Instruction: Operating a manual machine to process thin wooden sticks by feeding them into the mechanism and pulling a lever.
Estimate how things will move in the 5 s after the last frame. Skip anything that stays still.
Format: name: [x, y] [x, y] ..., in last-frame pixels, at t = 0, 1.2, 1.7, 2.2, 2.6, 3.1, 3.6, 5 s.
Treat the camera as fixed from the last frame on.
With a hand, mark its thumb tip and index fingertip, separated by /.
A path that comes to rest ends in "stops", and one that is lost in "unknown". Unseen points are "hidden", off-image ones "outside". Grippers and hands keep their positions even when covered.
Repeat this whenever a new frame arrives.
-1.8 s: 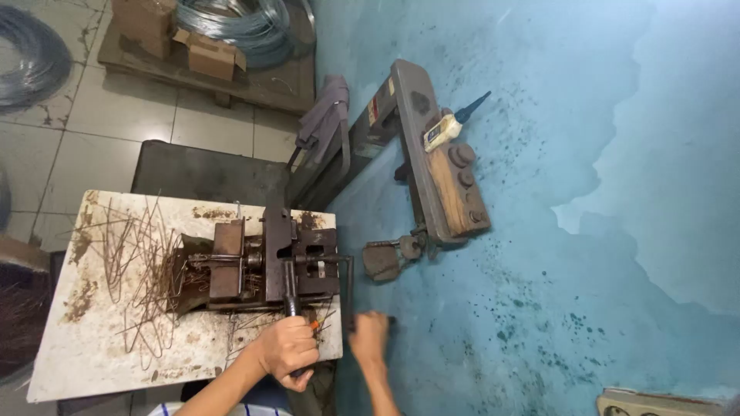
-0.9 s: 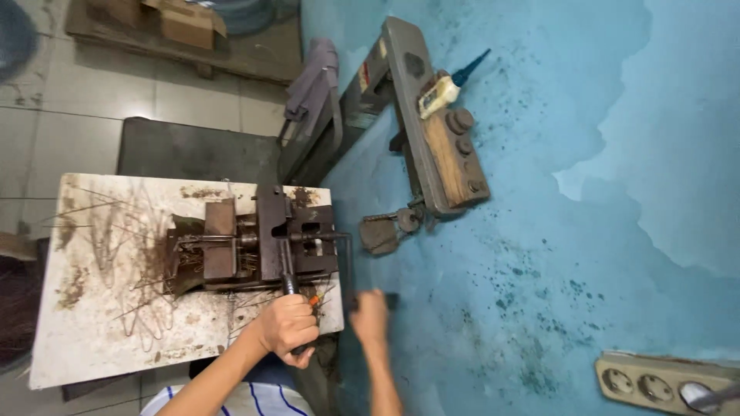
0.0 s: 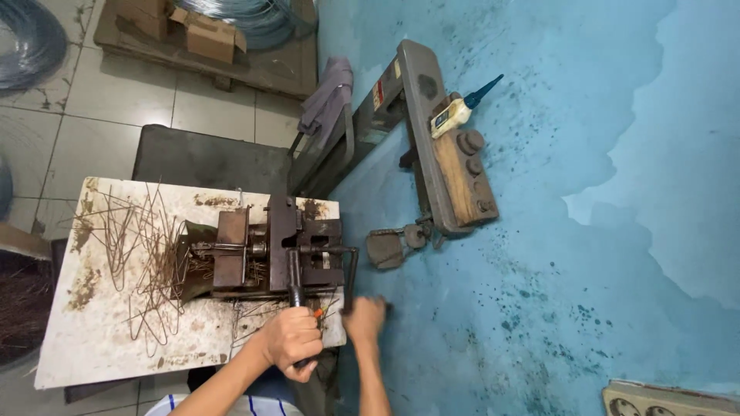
dark metal clamp lever: [296, 294] [300, 288] [301, 283] [302, 285] [303, 286] [304, 280] [314, 259] [289, 120]
metal crank handle with shaft: [351, 280] [360, 283] [373, 224] [351, 229] [354, 249] [353, 246] [354, 244] [350, 256]
left hand: [317, 359]/[305, 350] [319, 354]/[307, 347] [324, 349]/[314, 342] [323, 352]/[314, 344] [328, 353]/[315, 345] [327, 347]/[317, 338] [345, 319]/[331, 315] [298, 42]/[302, 63]
right hand: [343, 307]/[350, 303] [365, 323]/[360, 316] [403, 215]/[397, 206] [351, 214]/[349, 212] [340, 271]/[343, 268] [337, 265]/[340, 268] [338, 271]/[343, 268] [331, 279]/[337, 278]

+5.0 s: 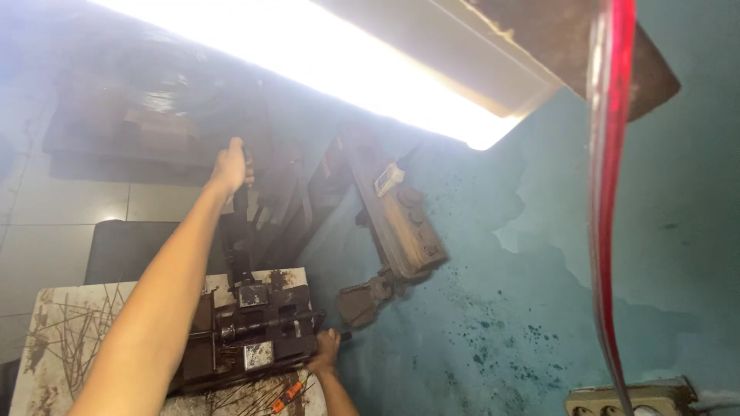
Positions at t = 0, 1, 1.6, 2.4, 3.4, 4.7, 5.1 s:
metal crank handle with shaft: [320, 324] [321, 313] [325, 308] [326, 308] [326, 289] [337, 300] [338, 301]
left hand: [239, 145]/[244, 161] [196, 318]/[191, 304] [197, 334]/[200, 327] [197, 335]/[198, 326] [198, 334]/[198, 323] [252, 351]/[238, 344] [234, 329]/[236, 316]
right hand: [304, 352]/[310, 349] [304, 355]/[314, 338] [322, 311]/[321, 302] [323, 313]/[324, 303] [335, 305]/[337, 291] [333, 306]/[332, 301] [334, 306]/[333, 301]

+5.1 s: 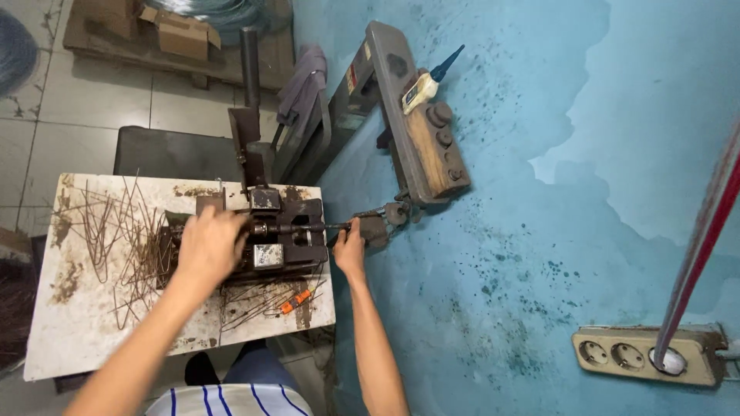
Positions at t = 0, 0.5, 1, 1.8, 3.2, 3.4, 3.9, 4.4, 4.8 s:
thin V-shaped wire: hidden hidden hidden hidden hidden [119, 255] [182, 226] [216, 231] [216, 229]
left hand: [242, 238]/[245, 226] [230, 234]/[226, 234] [255, 211]/[258, 207] [162, 243]/[152, 231] [129, 270]/[117, 265] [114, 262]/[101, 250] [143, 219]/[137, 204] [204, 225]/[198, 218] [208, 261]/[206, 226]
right hand: [345, 231]/[345, 227] [345, 231]/[351, 222] [345, 230]/[356, 221] [344, 229]/[349, 221] [344, 230]/[358, 222] [344, 230]/[354, 220] [296, 222]/[307, 205] [236, 238]/[225, 223] [225, 226]/[230, 219]

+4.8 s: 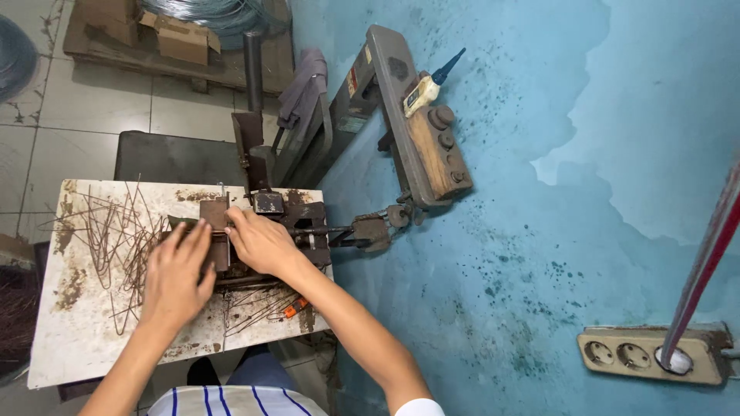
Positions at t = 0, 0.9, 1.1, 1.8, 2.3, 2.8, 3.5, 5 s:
left hand: [212, 266]/[210, 231] [217, 272]/[221, 233] [218, 273]/[222, 234] [220, 271]/[222, 239] [220, 272]/[222, 238] [224, 275]/[223, 238] [222, 275]/[222, 239] [93, 299]/[84, 298]
right hand: [229, 231]/[233, 223] [268, 244]/[247, 232] [257, 241]/[245, 235] [256, 240]/[255, 230] [257, 238]/[251, 235] [260, 242]/[244, 232] [285, 237]/[275, 229] [272, 246]/[271, 244]

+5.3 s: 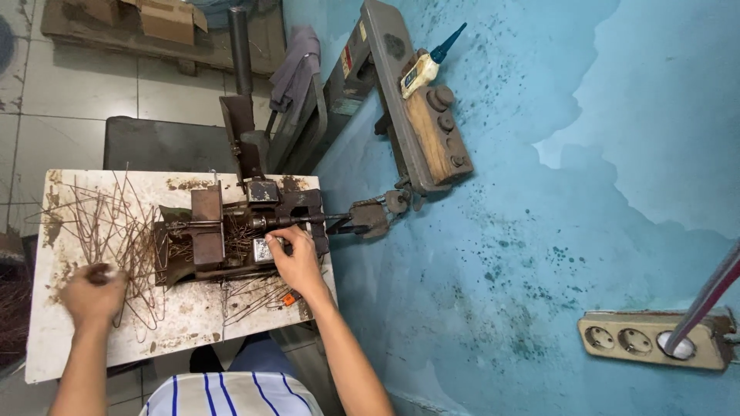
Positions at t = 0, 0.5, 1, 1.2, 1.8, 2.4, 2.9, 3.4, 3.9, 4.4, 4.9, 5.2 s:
thin V-shaped wire: hidden [131, 257] [168, 238] [208, 241] [218, 225] [227, 223] stops
left hand: [127, 275]/[111, 270] [128, 272]/[106, 265] [132, 264]/[124, 229] [175, 257]/[175, 220] [201, 242]/[196, 214] [223, 263]/[221, 220] [221, 267]/[222, 227] [214, 256]/[219, 229] [211, 259]/[219, 229] [213, 254]/[216, 230] [219, 259]/[217, 230] [232, 259]/[219, 230]
right hand: [270, 236]/[269, 235] [271, 235]/[270, 235] [257, 237]/[257, 223] [245, 235]/[237, 218] [260, 227]/[248, 219] [258, 227]/[244, 224] [249, 233]/[238, 232] [209, 265]/[219, 238] [249, 256]/[247, 250] [226, 288]/[223, 275] [223, 283]/[227, 269] [221, 294]/[223, 274]

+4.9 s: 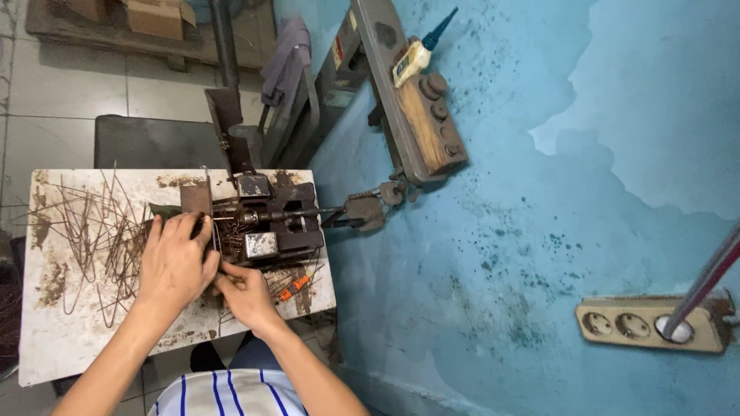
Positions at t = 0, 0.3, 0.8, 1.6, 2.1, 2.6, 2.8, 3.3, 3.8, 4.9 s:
left hand: [211, 254]/[209, 226] [225, 255]/[211, 225] [209, 264]/[207, 223] [229, 265]/[232, 220] [232, 262]/[232, 224] [233, 262]/[233, 225] [232, 260]/[236, 224] [230, 257]/[231, 223] [236, 260]/[232, 225] [230, 252]/[212, 213]
right hand: [216, 279]/[220, 265] [214, 290]/[216, 270] [344, 208]/[351, 201] [344, 210]/[340, 206] [328, 224]/[333, 223] [328, 230]/[329, 234] [326, 233]/[328, 230] [324, 234]/[328, 238] [334, 240]/[343, 243] [330, 238]/[331, 226]

